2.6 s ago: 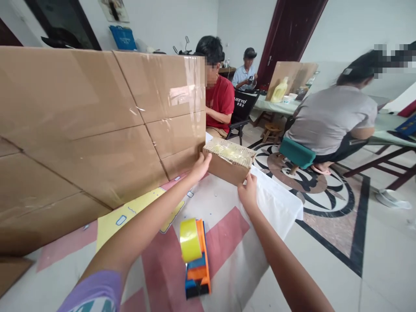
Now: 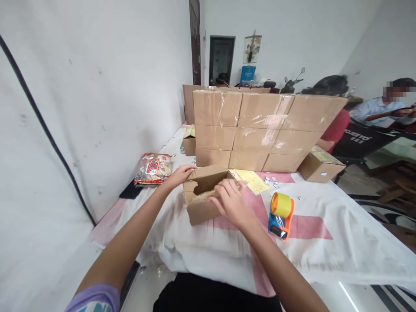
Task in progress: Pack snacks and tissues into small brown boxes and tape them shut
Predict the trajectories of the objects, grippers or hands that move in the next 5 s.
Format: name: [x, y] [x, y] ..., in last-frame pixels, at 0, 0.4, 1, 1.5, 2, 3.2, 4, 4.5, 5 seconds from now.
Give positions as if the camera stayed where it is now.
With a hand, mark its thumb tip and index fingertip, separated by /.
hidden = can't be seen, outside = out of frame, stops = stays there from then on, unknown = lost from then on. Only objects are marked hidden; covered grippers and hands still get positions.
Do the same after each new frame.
small brown cardboard box: [208, 193] [212, 191] [212, 206] [209, 195] stops
orange and blue tape dispenser: [281, 216] [281, 216] [281, 216] [281, 216] [281, 216] [273, 222] [260, 225] [274, 210] [274, 203]
large red and clear snack bag: [153, 169] [155, 169] [210, 184] [210, 185] [210, 187] hidden hidden hidden hidden
left hand: [192, 168]/[193, 167] [158, 165]/[151, 165] [201, 186]/[205, 189] [209, 185]/[213, 181] [197, 194]/[184, 166] [230, 213]/[230, 200] [250, 257]/[248, 267] [217, 216]/[218, 202] [211, 222]/[205, 207]
right hand: [211, 196]/[212, 194] [225, 209]/[216, 210] [220, 213]/[214, 214] [222, 190]/[229, 174] [231, 185]/[236, 169] [278, 216]/[278, 213] [291, 220]/[281, 223] [296, 199]/[288, 207] [236, 207]/[237, 212]

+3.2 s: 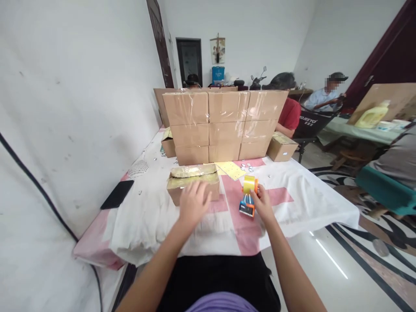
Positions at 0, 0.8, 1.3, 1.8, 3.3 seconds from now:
orange and blue tape dispenser: [249, 197] [238, 201] [250, 188] [249, 182] [249, 182]
left hand: [211, 195]/[210, 185] [232, 226]/[231, 234] [199, 197]/[199, 188] [195, 204]/[189, 195] [184, 187]/[189, 175]
right hand: [249, 188]/[250, 188] [257, 189]/[251, 193] [261, 174]/[258, 182] [211, 184]/[212, 188] [253, 156]/[253, 158]

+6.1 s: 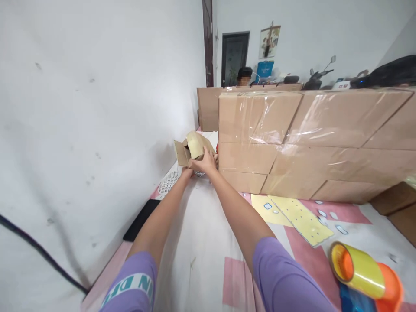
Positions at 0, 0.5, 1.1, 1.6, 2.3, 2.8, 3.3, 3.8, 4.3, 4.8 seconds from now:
small brown cardboard box: [195, 151] [201, 150] [199, 164] [180, 207] [295, 282] [301, 302] [276, 252] [274, 248] [267, 239] [269, 253]
green and white tissue pack: hidden hidden hidden hidden hidden hidden [224, 220] [209, 186] [267, 252] hidden
left hand: [199, 161]/[198, 161] [196, 161]/[195, 162] [188, 166]/[186, 167] [157, 206]/[159, 203] [241, 253]/[238, 236] outside [222, 242]/[222, 224] [214, 201]/[211, 186] [255, 244]/[256, 237] [230, 221]/[238, 207]
right hand: [192, 161]/[204, 148] [195, 160]/[207, 150] [197, 180]/[210, 166] [189, 276]/[196, 227] [338, 295]/[317, 268] [303, 253]/[282, 245] [288, 241]/[271, 210] [289, 237]/[276, 211] [319, 235]/[310, 226] [304, 253]/[305, 227]

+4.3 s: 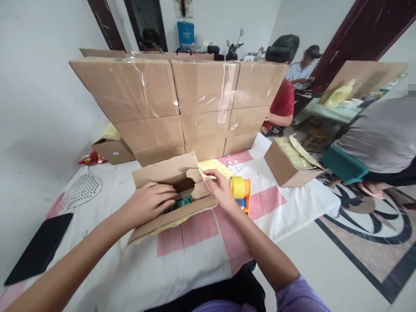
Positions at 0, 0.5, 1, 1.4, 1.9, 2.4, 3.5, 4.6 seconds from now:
small brown cardboard box: [172, 196] [171, 204] [178, 198] [176, 205] [176, 205] [176, 205] [176, 205] [176, 194]
orange and blue tape dispenser: [240, 192] [240, 192] [240, 192] [230, 213] [223, 243] [235, 222] [235, 200] [234, 197]
left hand: [169, 203]/[172, 197] [130, 197]/[148, 182] [174, 217]/[178, 195] [217, 221]/[207, 198] [243, 276]/[236, 208] [231, 260]/[230, 267] [167, 226]/[166, 222] [182, 214]/[182, 200]
right hand: [207, 177]/[204, 173] [198, 193]/[200, 175] [248, 186]/[257, 181] [237, 205]/[230, 204] [238, 249]/[216, 228] [250, 224]/[235, 229] [230, 195]/[232, 192] [181, 166]/[186, 157]

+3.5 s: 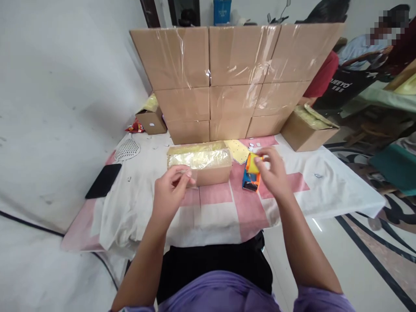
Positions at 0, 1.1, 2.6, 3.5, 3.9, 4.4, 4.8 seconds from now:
small brown cardboard box: [200, 164] [199, 158] [171, 175] [315, 141] [303, 134] stops
small brown cardboard box: [151, 116] [151, 116] [151, 116] [151, 116] [151, 116] [135, 100] [156, 153]
left hand: [192, 171]/[191, 170] [203, 170]/[204, 160] [153, 159]/[167, 141] [222, 133]/[221, 131] [128, 127]/[123, 125] unknown
right hand: [250, 158]/[252, 158] [205, 134]/[211, 127] [220, 183]/[218, 161] [333, 155]/[342, 156] [199, 132]/[197, 129] [141, 121]/[144, 110] [166, 164]/[157, 152]

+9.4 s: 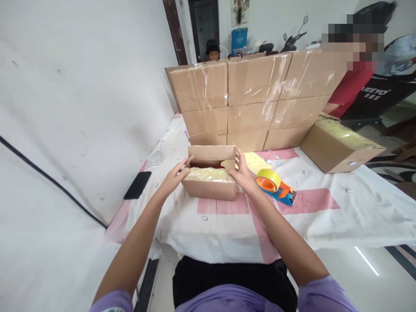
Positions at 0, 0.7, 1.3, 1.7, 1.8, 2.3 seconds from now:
orange and blue tape dispenser: [276, 186] [273, 190] [260, 201] [276, 195] [275, 194] [279, 216]
left hand: [187, 168]/[187, 161] [215, 181]/[212, 169] [264, 213]/[265, 222] [275, 227]/[275, 240] [270, 228]/[269, 240] [263, 244]/[264, 254]
right hand: [226, 167]/[229, 150] [264, 187]/[268, 184] [266, 195]/[259, 192] [286, 184]/[279, 183] [288, 182]/[276, 181] [308, 198]/[296, 203]

